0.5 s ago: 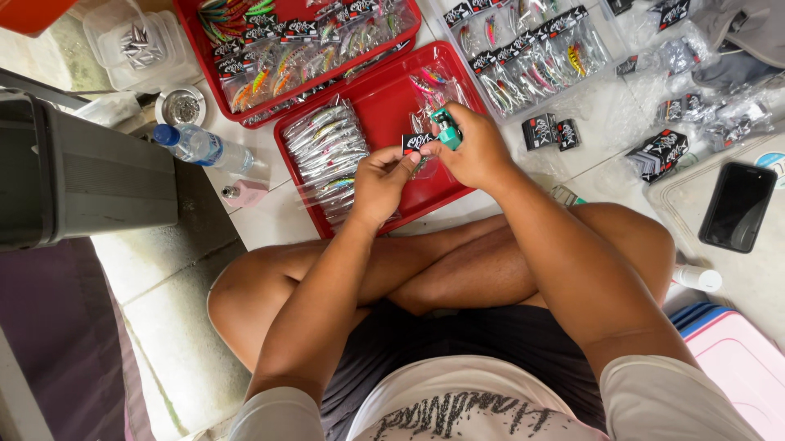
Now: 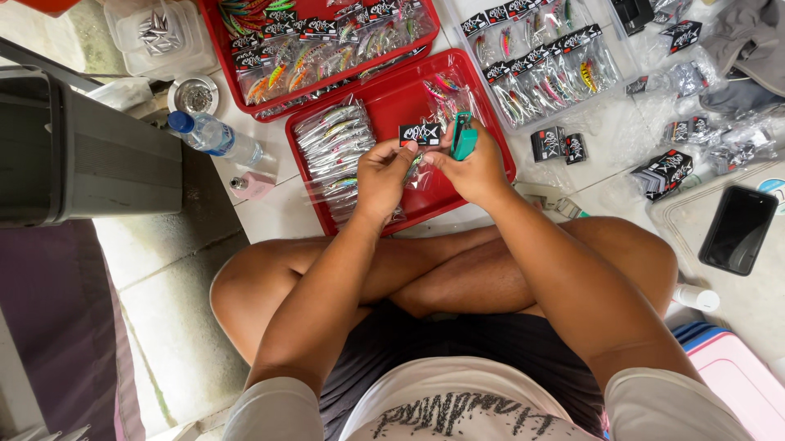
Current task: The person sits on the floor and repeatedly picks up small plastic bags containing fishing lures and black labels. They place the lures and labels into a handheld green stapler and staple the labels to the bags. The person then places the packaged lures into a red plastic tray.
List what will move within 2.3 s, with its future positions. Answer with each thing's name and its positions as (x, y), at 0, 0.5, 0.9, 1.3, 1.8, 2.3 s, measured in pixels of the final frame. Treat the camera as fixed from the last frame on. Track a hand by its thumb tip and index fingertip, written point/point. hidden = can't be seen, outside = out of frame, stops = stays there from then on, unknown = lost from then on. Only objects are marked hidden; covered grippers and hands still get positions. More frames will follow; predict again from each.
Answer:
right hand: (428, 155)/(449, 140) (427, 156)/(446, 140) (427, 155)/(446, 141) (426, 155)/(446, 142) (439, 145)/(457, 136) (440, 148)/(458, 117)

